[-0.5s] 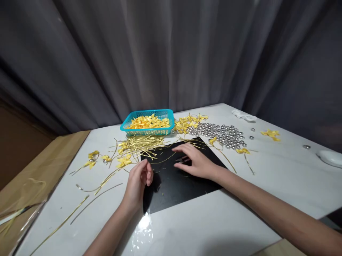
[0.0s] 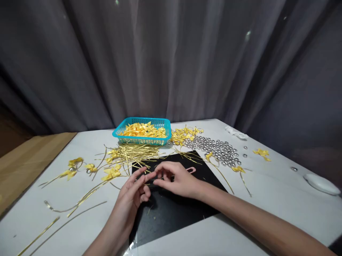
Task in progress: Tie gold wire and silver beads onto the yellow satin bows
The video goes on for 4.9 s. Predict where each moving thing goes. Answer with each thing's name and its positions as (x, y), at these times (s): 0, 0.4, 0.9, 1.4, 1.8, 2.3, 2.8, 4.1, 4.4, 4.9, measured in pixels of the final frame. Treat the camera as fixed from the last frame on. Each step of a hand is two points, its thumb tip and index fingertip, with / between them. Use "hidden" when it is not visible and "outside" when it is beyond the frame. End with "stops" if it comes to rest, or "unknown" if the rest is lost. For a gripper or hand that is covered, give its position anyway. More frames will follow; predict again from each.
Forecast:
thin gold wire: (151, 181) (151, 183) (154, 180) (160, 183) (158, 181) (156, 183) stops
left hand: (148, 175)/(146, 168) (145, 175)/(148, 167) (146, 185)/(140, 173) (157, 181)/(161, 186) (152, 177)/(157, 179) (156, 180)/(157, 188) (154, 178)/(154, 187) (154, 184)/(154, 184) (152, 182)/(151, 181) (152, 183)/(150, 184)
right hand: (155, 182)/(155, 177) (148, 183)/(149, 188) (159, 181)/(156, 182) (159, 176)/(158, 180) (160, 180)/(157, 181) (151, 182)/(149, 186) (150, 184)/(152, 185) (152, 182)/(155, 184) stops

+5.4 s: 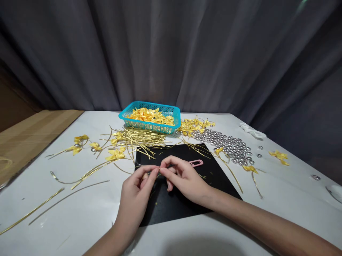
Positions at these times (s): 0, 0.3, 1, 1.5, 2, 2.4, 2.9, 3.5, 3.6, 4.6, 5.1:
pink thread snips: (195, 163) (195, 163) (195, 163) (195, 163) (195, 163) (195, 163) (195, 163) (195, 163) (195, 163) (195, 163) (188, 165)
thin gold wire: (159, 171) (159, 171) (158, 172) (161, 165) (163, 164) (162, 172) (161, 166) (165, 176) (166, 177) (173, 183) (171, 179)
left hand: (159, 170)/(158, 172) (159, 166)/(159, 172) (160, 167)/(158, 174) (161, 166)/(160, 170) (163, 168)/(159, 174) (167, 171)/(162, 179) (162, 174)/(159, 160) (170, 174)/(164, 182) (171, 175)/(164, 184) (174, 182)/(171, 192) (171, 177)/(168, 186)
right hand: (158, 168)/(161, 170) (159, 168)/(161, 171) (162, 174)/(157, 174) (167, 160)/(166, 163) (171, 156)/(171, 162) (164, 171)/(158, 169) (172, 165)/(171, 167) (170, 176)/(168, 177) (172, 175)/(170, 177) (175, 181)/(175, 185) (191, 167)/(187, 162)

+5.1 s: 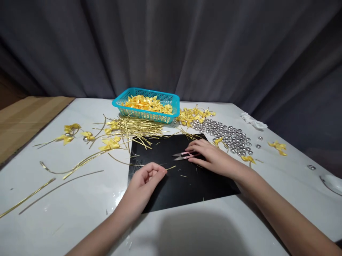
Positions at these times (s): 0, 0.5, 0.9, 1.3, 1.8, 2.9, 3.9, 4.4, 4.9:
pink thread snips: (186, 155) (177, 154) (171, 170) (167, 172) (167, 172) (169, 172) (194, 153) stops
thin gold wire: (168, 169) (158, 161) (157, 161) (161, 166) (162, 168) (161, 167) (161, 181) (167, 174) (175, 151)
left hand: (168, 167)/(165, 176) (159, 161)/(157, 170) (157, 161)/(156, 170) (162, 163)/(160, 174) (164, 165)/(162, 176) (164, 165)/(161, 175) (174, 173)/(169, 187) (173, 174)/(171, 184) (158, 164)/(157, 172)
right hand: (189, 157)/(185, 152) (177, 156)/(178, 166) (168, 170)/(173, 188) (164, 174)/(170, 190) (164, 172)/(165, 187) (165, 171)/(171, 186) (170, 182)/(165, 177) (182, 165)/(180, 170) (204, 132)/(204, 135)

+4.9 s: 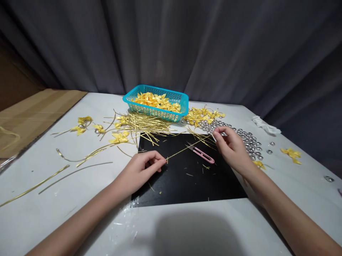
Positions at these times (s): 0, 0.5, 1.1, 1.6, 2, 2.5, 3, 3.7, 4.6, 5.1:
thin gold wire: (187, 148) (178, 144) (182, 144) stops
yellow satin bow: hidden hidden hidden (166, 101) (173, 119) (188, 146) (189, 153) (191, 152) (189, 151) (189, 103)
left hand: (166, 160)/(165, 168) (150, 153)/(149, 157) (139, 148)/(143, 150) (138, 146)/(146, 143) (164, 140)/(160, 132) (187, 151)/(183, 147) (185, 151)/(182, 149) (194, 156)/(188, 151) (188, 151)/(184, 150) (182, 144)/(179, 146)
right hand: (214, 132)/(213, 135) (206, 134)/(205, 137) (185, 116)/(184, 118) (162, 102)/(162, 101) (175, 119)/(175, 118) (192, 147)/(191, 144) (194, 149)/(188, 146) (195, 149)/(192, 148) (191, 152)/(187, 147) (186, 101)/(184, 101)

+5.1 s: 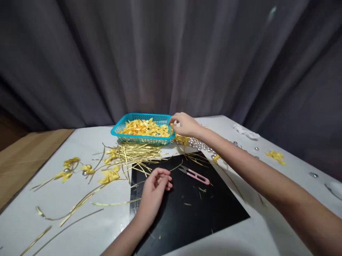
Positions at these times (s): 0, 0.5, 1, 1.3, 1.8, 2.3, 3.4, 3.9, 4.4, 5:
yellow satin bow: hidden hidden hidden hidden hidden (158, 126) (151, 150) (176, 184) (182, 195) (182, 195)
left hand: (171, 174)/(170, 175) (173, 174)/(171, 176) (170, 177)/(171, 177) (171, 177)/(171, 178) (173, 179)/(172, 180) (172, 180)/(172, 180) (155, 169)/(150, 162) (177, 185)/(176, 180) (179, 192)/(179, 196) (175, 192)/(175, 200)

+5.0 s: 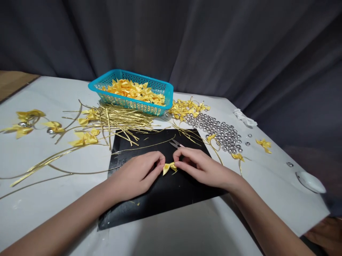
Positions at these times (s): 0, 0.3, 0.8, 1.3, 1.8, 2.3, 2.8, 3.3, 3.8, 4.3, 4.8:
thin gold wire: (148, 146) (148, 146) (148, 146) (148, 146) (148, 146) (148, 146) (148, 146) (148, 146) (148, 146) (148, 146) (133, 148)
yellow satin bow: (170, 168) (170, 169) (169, 168) (169, 155) (166, 160) (166, 164) (169, 158) (167, 160) (165, 155) (162, 166) (179, 207)
left hand: (163, 164)/(162, 171) (165, 166)/(163, 171) (164, 167)/(162, 173) (163, 160)/(161, 164) (163, 158)/(159, 166) (164, 159)/(160, 166) (163, 160)/(161, 164) (165, 157)/(162, 162) (166, 160)/(166, 154) (161, 161)/(166, 165) (171, 200)/(183, 202)
right hand: (175, 163)/(177, 167) (173, 164)/(177, 167) (175, 163)/(179, 169) (161, 163)/(166, 171) (170, 159)/(169, 148) (171, 159)/(172, 163) (160, 163)/(165, 174) (168, 157)/(167, 153) (168, 158)/(169, 154) (163, 167)/(167, 167) (139, 149)/(136, 150)

